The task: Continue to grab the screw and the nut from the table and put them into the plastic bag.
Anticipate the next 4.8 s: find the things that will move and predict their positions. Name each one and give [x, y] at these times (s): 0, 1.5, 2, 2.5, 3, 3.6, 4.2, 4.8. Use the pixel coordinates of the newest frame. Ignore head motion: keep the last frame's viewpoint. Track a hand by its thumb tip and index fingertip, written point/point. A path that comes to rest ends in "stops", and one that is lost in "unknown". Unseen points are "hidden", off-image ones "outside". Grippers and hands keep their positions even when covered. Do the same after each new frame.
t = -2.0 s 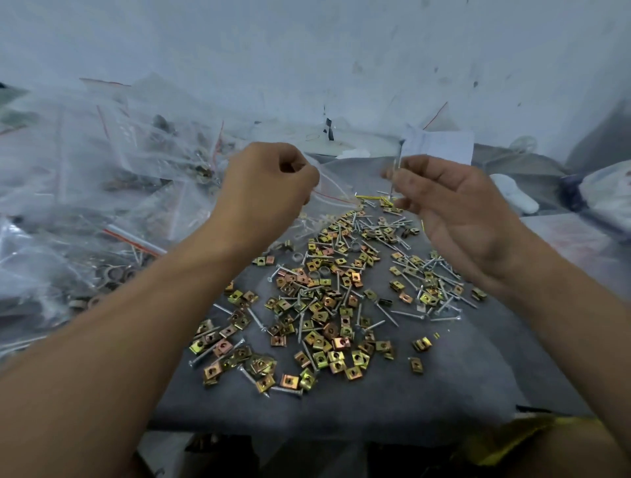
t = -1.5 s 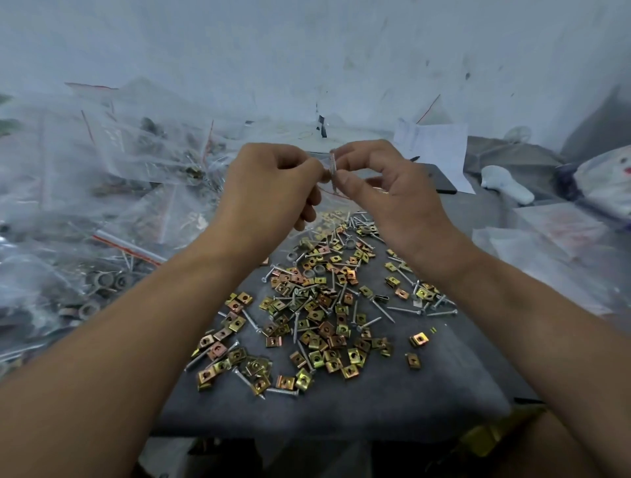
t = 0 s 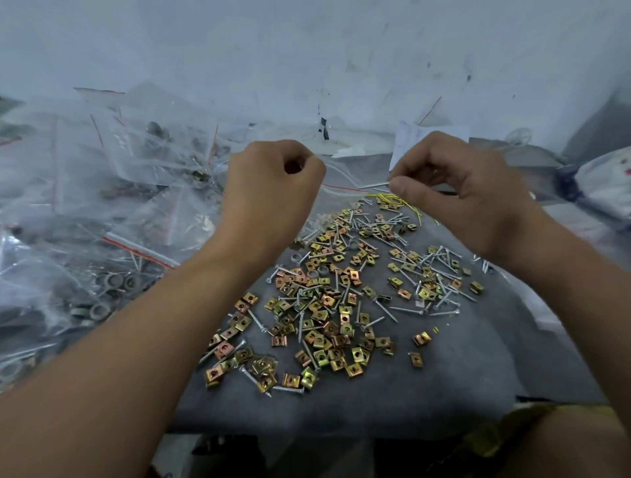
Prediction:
clear zip bag with red strip: [330, 205] [289, 207] [300, 206] [331, 220] [301, 212] [307, 221] [334, 230] [302, 218]
silver screw: hidden hidden [381, 211] [348, 186] hidden hidden hidden hidden
silver screw: [385, 311] [385, 311] [385, 311] [385, 311] [386, 312] [377, 260] [361, 200] hidden
left hand: [309, 160]/[322, 179] [261, 158]/[278, 165] [274, 166]/[288, 166] [319, 165]/[336, 181] [272, 163]/[290, 175] [290, 169]/[309, 184] [329, 180]/[340, 198] [276, 162]/[297, 177]
right hand: [393, 186]/[397, 184] [392, 225]/[393, 222] [386, 208]/[380, 193] [359, 185]/[362, 169] [381, 309]/[373, 297] [382, 271]/[374, 258] [369, 204]/[379, 194] [380, 323]/[373, 310]

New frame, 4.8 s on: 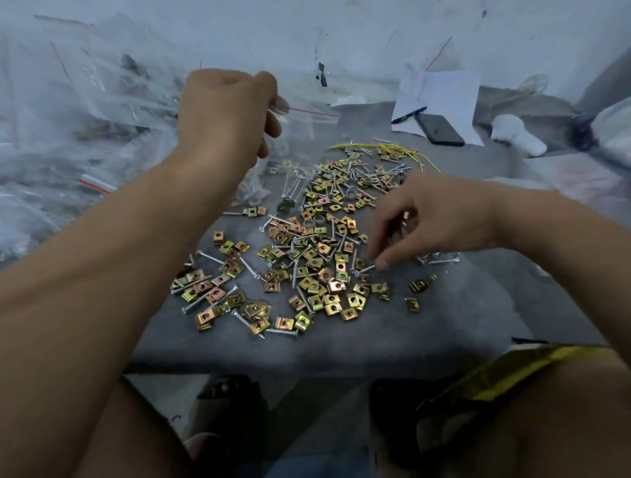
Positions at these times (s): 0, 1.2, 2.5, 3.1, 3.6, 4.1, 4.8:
clear zip bag with red strip: [294, 160] [322, 161] [279, 110] [282, 125] [230, 115] [212, 117] [216, 121]
left hand: [264, 94]/[287, 111] [312, 103]/[318, 131] [233, 61]/[252, 64] [239, 35]/[262, 65] [185, 24]/[211, 41] [159, 29]/[188, 47] [163, 36]/[194, 57]
right hand: [376, 269]/[369, 256] [329, 115]/[337, 107] [302, 188]/[288, 161] [297, 182]/[302, 199] [417, 151]/[410, 162] [300, 184]/[297, 165] [355, 161]/[344, 159]

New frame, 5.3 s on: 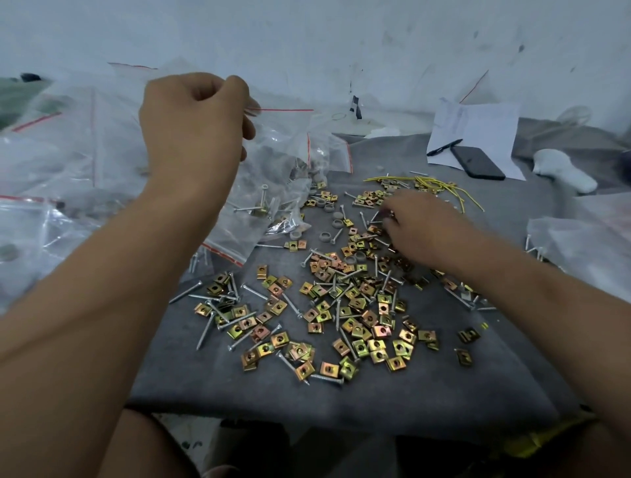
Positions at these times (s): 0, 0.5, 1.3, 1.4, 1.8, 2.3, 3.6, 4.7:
clear zip bag with red strip: [273, 166] [278, 168] [287, 180] [294, 175] [301, 179] [305, 186] [315, 192] [307, 183]
grey ring nut: [336, 224] [340, 225] hidden hidden hidden hidden [343, 155] hidden
left hand: [236, 93]/[259, 111] [243, 95]/[265, 112] [256, 102]/[276, 125] [262, 97]/[282, 125] [269, 99]/[288, 125] [286, 111]/[303, 139] [324, 123]/[336, 140] [289, 108]/[310, 124]
right hand: [386, 215]/[382, 214] [342, 220]/[339, 214] [342, 232]/[342, 223] [344, 228]/[344, 219] [348, 225]/[332, 211] [351, 227]/[338, 215] [342, 165]/[351, 121] [350, 142]/[345, 139]

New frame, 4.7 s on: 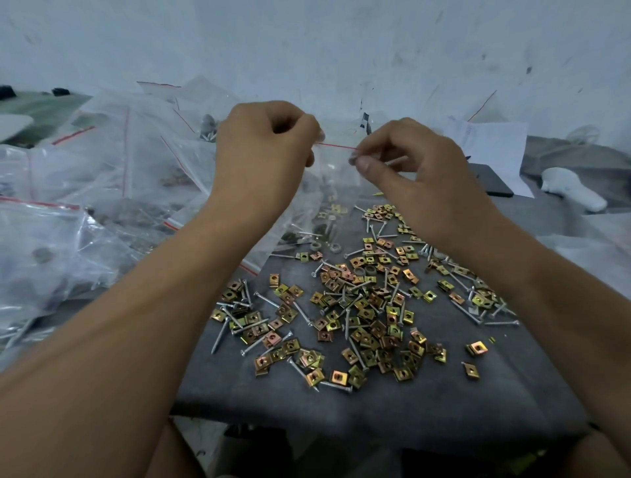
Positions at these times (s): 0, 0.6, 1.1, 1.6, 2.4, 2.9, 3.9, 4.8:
clear zip bag with red strip: [320, 197] [307, 191] [298, 191] [304, 194] [308, 196] [328, 200] [304, 186] [295, 195]
grey ring nut: [335, 247] [334, 245] hidden hidden hidden [379, 149] hidden hidden
left hand: [306, 127]/[325, 142] [275, 125]/[287, 148] [265, 124]/[280, 141] [274, 127]/[288, 145] [283, 131]/[299, 147] [316, 135]/[314, 160] [270, 116]/[283, 135] [253, 130]/[260, 153]
right hand: [362, 160]/[357, 157] [332, 247]/[335, 244] [341, 226]/[342, 222] [345, 226]/[347, 221] [349, 234]/[344, 222] [381, 155]/[396, 145] [347, 174]/[348, 173] [343, 215]/[342, 206]

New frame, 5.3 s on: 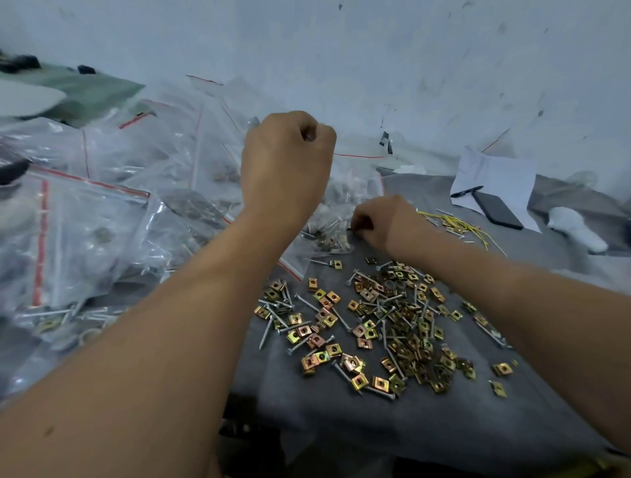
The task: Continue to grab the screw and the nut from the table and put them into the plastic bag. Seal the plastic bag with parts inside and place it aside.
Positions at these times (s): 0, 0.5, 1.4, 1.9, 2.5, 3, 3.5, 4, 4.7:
clear zip bag with red strip: [343, 199] [353, 206] [365, 211] [369, 218] [372, 211] [417, 202] [413, 203] [427, 205] [413, 202]
grey ring nut: hidden hidden [443, 179] [402, 181] hidden hidden hidden hidden hidden
left hand: [312, 128]/[315, 151] [337, 133]/[338, 157] [357, 142]/[354, 165] [384, 156]/[393, 170] [372, 159]/[383, 170] [410, 154]/[409, 154] [408, 148]/[399, 153] [434, 156]/[434, 162] [428, 155]/[431, 160]
right hand: [362, 228]/[353, 225] [381, 244]/[366, 241] [438, 186]/[452, 174] [397, 188]/[410, 168] [412, 192]/[412, 180] [467, 177]/[492, 150] [464, 178]/[496, 163] [454, 170]/[474, 148] [450, 169]/[472, 152]

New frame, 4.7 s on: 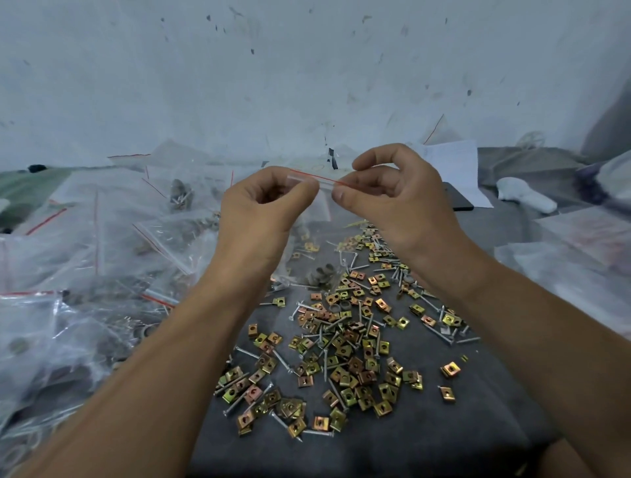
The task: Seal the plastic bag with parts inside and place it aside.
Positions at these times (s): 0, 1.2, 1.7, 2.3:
clear zip bag with red strip: [314, 232] [327, 228] [324, 236] [387, 213]
left hand: [314, 185]/[313, 191] [299, 181]/[312, 184] [314, 179]/[323, 184] [384, 252]/[401, 246]
right hand: [336, 193]/[356, 170] [371, 186]/[387, 166] [353, 189]/[360, 163] [406, 162]/[414, 153]

